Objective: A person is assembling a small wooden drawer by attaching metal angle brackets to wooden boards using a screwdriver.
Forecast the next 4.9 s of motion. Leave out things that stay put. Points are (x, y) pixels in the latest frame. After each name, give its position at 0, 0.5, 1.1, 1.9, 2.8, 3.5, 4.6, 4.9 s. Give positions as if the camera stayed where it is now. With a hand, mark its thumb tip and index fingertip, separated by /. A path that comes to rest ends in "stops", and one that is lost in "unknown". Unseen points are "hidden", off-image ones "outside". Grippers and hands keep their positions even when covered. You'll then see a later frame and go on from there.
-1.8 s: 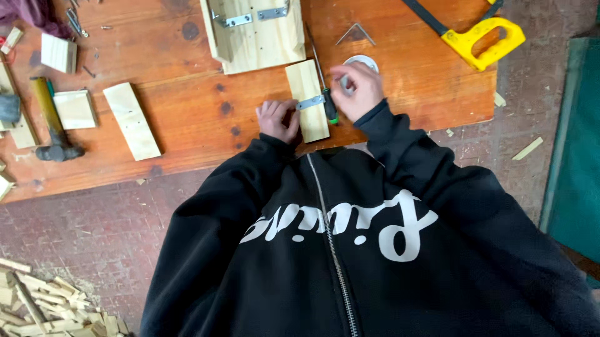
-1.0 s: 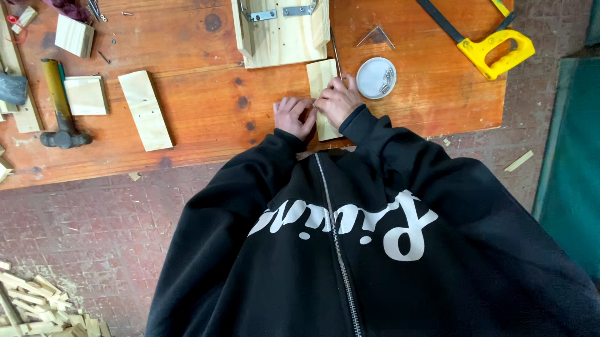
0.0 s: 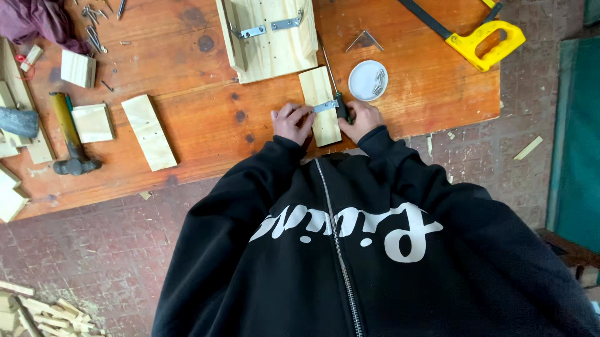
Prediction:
screwdriver with black and green handle: (338, 99) (392, 80) (309, 110) (306, 123) (311, 119) (307, 124) (316, 114) (316, 118)
right hand: (338, 120)/(346, 103) (408, 81)/(414, 66) (330, 99)/(331, 92) (314, 118)/(311, 106) (315, 121)/(319, 104) (316, 122)/(317, 116) (320, 116)/(322, 105) (321, 122)/(316, 115)

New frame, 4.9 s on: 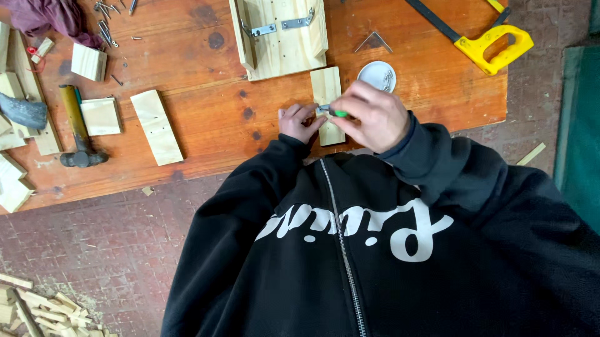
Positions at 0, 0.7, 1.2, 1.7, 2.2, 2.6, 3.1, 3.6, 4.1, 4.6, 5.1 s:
small wooden board with metal angle bracket: (328, 106) (328, 105) (327, 104) (329, 107) (330, 106) (329, 105) (328, 106) (328, 108) (323, 105) (315, 107) (307, 103)
screwdriver with black and green handle: (334, 110) (333, 104) (328, 112) (335, 104) (373, 95) (358, 94) (341, 64) stops
left hand: (324, 116)/(316, 104) (325, 116)/(317, 104) (324, 116)/(316, 105) (324, 118)/(316, 105) (324, 110)/(323, 105) (322, 108)/(322, 107) (312, 109)/(309, 99) (314, 102)/(318, 108) (307, 99)/(312, 102) (312, 84)/(312, 93) (310, 79)/(306, 90)
right hand: (334, 117)/(330, 110) (339, 102)/(337, 95) (326, 120)/(324, 109) (340, 108)/(336, 95) (383, 115)/(384, 96) (355, 116)/(366, 99) (349, 119)/(350, 101) (337, 120)/(344, 114) (338, 126)/(349, 98) (321, 84)/(315, 63) (313, 87)/(291, 62)

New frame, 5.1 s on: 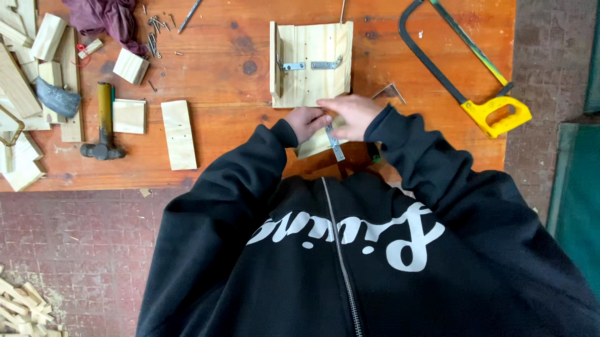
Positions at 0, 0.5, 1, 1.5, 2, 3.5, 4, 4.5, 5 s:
small wooden board with metal angle bracket: (323, 137) (344, 122) (379, 121) (380, 134) (382, 134) (356, 118) (350, 108) stops
partly assembled wooden drawer with brackets: (310, 65) (311, 63) (309, 66) (301, 89) (302, 102) (311, 117) stops
left hand: (330, 116)/(324, 125) (310, 102)/(309, 100) (313, 118)/(310, 97) (324, 138)/(319, 118) (331, 142)/(323, 126) (286, 130)/(271, 129) (302, 127)/(294, 124) (316, 136)/(320, 120) (316, 135)/(323, 119)
right hand: (332, 124)/(317, 100) (353, 131)/(355, 117) (377, 124)/(392, 112) (378, 134)/(390, 123) (379, 135)/(390, 125) (353, 123)/(363, 114) (347, 114)/(356, 99) stops

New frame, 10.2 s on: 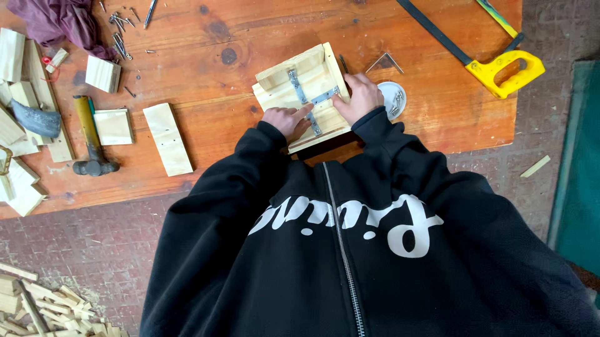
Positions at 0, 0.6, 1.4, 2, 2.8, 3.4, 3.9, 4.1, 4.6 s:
partly assembled wooden drawer with brackets: (303, 100) (308, 99) (329, 100) (305, 101) stops
left hand: (307, 121)/(313, 105) (307, 113)/(312, 103) (381, 128)/(375, 126) (282, 118)/(287, 112) (299, 123)/(309, 100) stops
right hand: (335, 96)/(345, 76) (397, 104)/(398, 97) (394, 106)/(397, 100) (334, 105)/(331, 105) (319, 103)/(321, 104) (321, 105)/(322, 106) (316, 106)/(317, 106) (320, 106)/(322, 105) (315, 103)/(322, 105)

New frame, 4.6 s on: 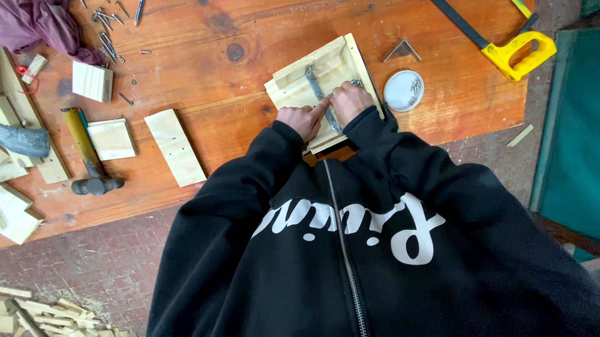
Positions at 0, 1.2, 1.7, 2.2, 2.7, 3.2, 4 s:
screwdriver with black and green handle: (381, 99) (381, 99) (394, 105) (459, 98) (404, 101) (402, 106) (399, 116)
right hand: (332, 99)/(339, 100) (383, 91)/(381, 87) (388, 120)/(400, 111) (446, 91)/(474, 64) (386, 91)/(399, 68) (374, 101)/(390, 70) (384, 106)/(376, 95)

